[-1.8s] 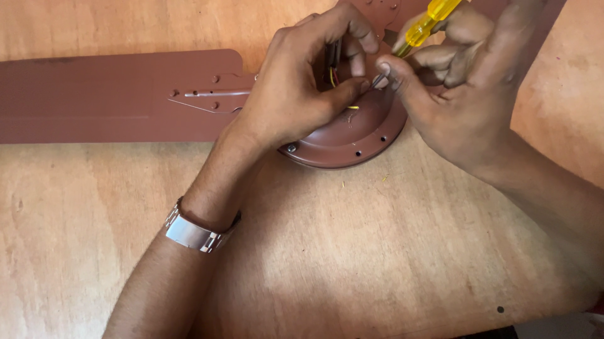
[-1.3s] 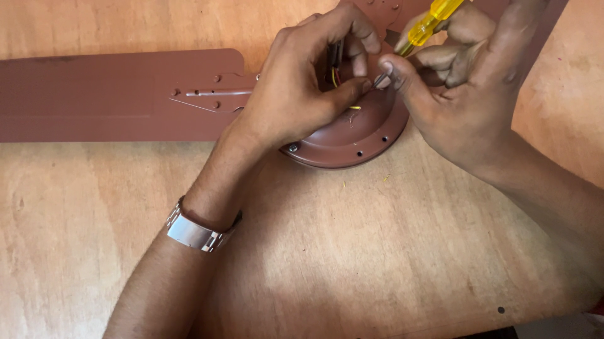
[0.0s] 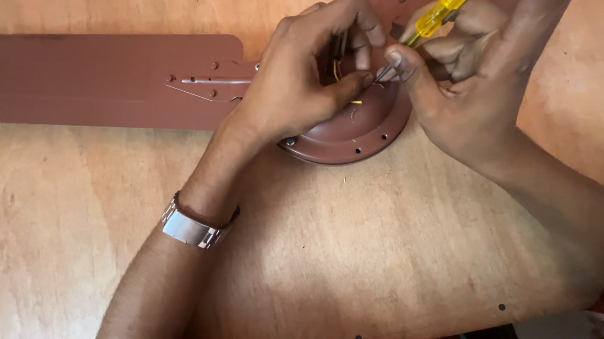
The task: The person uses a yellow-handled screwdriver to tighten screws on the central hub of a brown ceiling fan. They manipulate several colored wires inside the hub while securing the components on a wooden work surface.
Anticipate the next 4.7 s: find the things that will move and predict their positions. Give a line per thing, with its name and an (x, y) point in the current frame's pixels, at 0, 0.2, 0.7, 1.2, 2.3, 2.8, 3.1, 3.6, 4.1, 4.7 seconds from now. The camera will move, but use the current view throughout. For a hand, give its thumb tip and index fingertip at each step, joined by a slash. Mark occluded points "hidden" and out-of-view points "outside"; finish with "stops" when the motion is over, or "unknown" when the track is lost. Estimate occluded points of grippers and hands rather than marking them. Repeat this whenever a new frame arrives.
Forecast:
yellow-handled screwdriver: (427, 25) (422, 25) (421, 25) (421, 27) (430, 16) (421, 23) (423, 24) (416, 26) (414, 32) (415, 31)

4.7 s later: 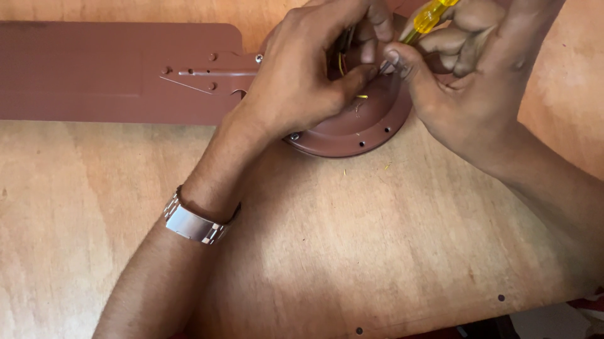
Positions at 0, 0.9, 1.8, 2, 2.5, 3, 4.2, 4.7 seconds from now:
yellow-handled screwdriver: (426, 21) (431, 11) (434, 9) (430, 8) (434, 10) (430, 15) (423, 23) (417, 56)
left hand: (379, 65)/(380, 31) (367, 66)/(378, 33) (372, 65)/(381, 31) (373, 63)/(378, 30) (370, 70)/(384, 25) (365, 73)/(370, 32) (356, 81)/(358, 48) (360, 79)/(366, 47)
right hand: (407, 48)/outside (410, 35)/outside (415, 36)/outside (408, 37)/outside (413, 33)/outside (405, 44)/outside (394, 59)/outside (382, 75)/outside

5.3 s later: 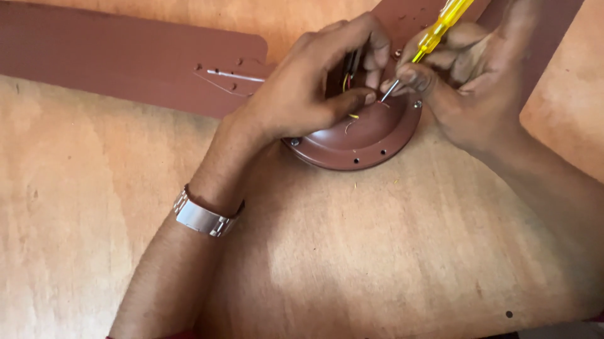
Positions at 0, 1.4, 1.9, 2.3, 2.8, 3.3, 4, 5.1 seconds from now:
yellow-handled screwdriver: (430, 40) (430, 55) (418, 57) (421, 41) (429, 41) (431, 48) (432, 47) (426, 44)
left hand: (365, 97)/(370, 68) (365, 102)/(372, 74) (363, 105)/(368, 79) stops
right hand: (410, 67)/outside (399, 85)/outside (390, 84)/outside (407, 71)/outside (404, 69)/outside (403, 82)/outside (403, 77)/outside (400, 74)/outside

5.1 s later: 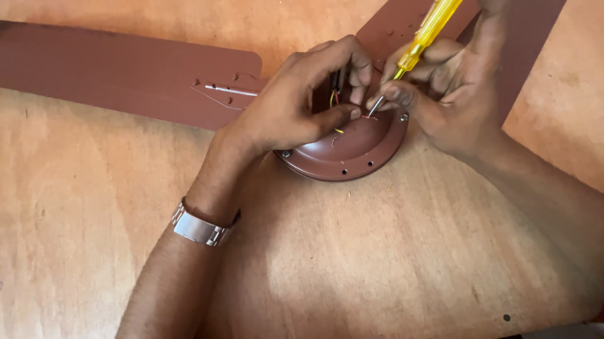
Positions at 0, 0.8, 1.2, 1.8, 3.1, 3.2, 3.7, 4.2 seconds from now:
yellow-handled screwdriver: (414, 54) (413, 56) (414, 56) (412, 55) (391, 84) (399, 72) (381, 64) (371, 71)
left hand: (350, 112)/(357, 86) (350, 113)/(358, 88) (353, 113)/(358, 88) (350, 113)/(360, 82) (348, 112)/(344, 91) (344, 113)/(345, 89) (356, 99)/(346, 85) (357, 110)/(355, 83)
right hand: (390, 82)/outside (391, 84)/outside (386, 84)/outside (388, 85)/outside (381, 110)/(406, 48) (381, 97)/(437, 2) (375, 94)/outside (369, 100)/outside

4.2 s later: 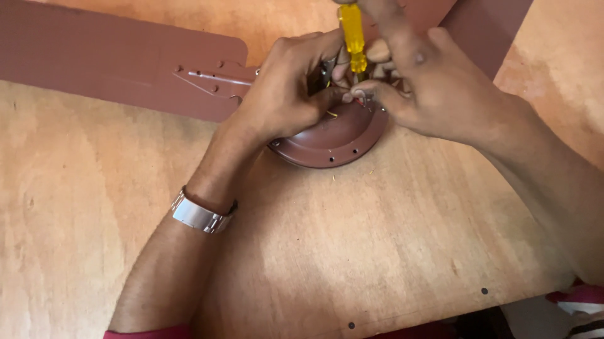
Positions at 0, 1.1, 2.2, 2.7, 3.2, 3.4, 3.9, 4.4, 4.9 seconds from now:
yellow-handled screwdriver: (357, 53) (361, 66) (400, 35) (402, 33) (407, 29) (405, 34) (407, 34) (402, 34) (400, 29)
brown ceiling fan: (326, 121) (326, 118) (326, 109) (326, 107) (326, 112) stops
red and yellow wires: (331, 87) (330, 84) (326, 80) (325, 75) (327, 79) stops
left hand: (345, 93)/(342, 66) (345, 90)/(331, 71) (340, 83)/(323, 69) (341, 80)/(325, 65) (345, 85)/(333, 63) (342, 86)/(332, 63) (335, 86)/(336, 64) (341, 78)/(341, 57) (343, 82)/(347, 53)
right hand: (356, 83)/outside (362, 95)/(336, 2) (391, 73)/outside (393, 69)/outside (384, 50)/outside (387, 60)/outside (383, 61)/outside (375, 66)/outside (376, 58)/outside

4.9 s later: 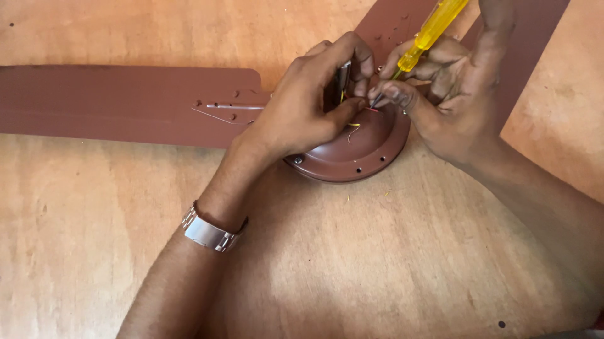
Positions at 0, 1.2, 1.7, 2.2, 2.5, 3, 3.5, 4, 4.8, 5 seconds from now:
yellow-handled screwdriver: (416, 52) (394, 66) (388, 74) (387, 91) (381, 119) (419, 54) (420, 54) (420, 56) (403, 72) (400, 76)
left hand: (357, 102)/(362, 73) (358, 108)/(356, 86) (349, 113)/(355, 85) (345, 110)/(356, 84) (352, 109)/(354, 82) (349, 106)/(352, 84) (348, 107)/(350, 88) (348, 110)/(350, 89) stops
right hand: (391, 78)/outside (380, 94)/(448, 5) (373, 98)/(430, 21) (369, 113)/(393, 75) (381, 126)/(380, 125) (400, 86)/(487, 3) (395, 82)/outside (394, 82)/(491, 1) (388, 105)/(409, 52) (383, 109)/(401, 54)

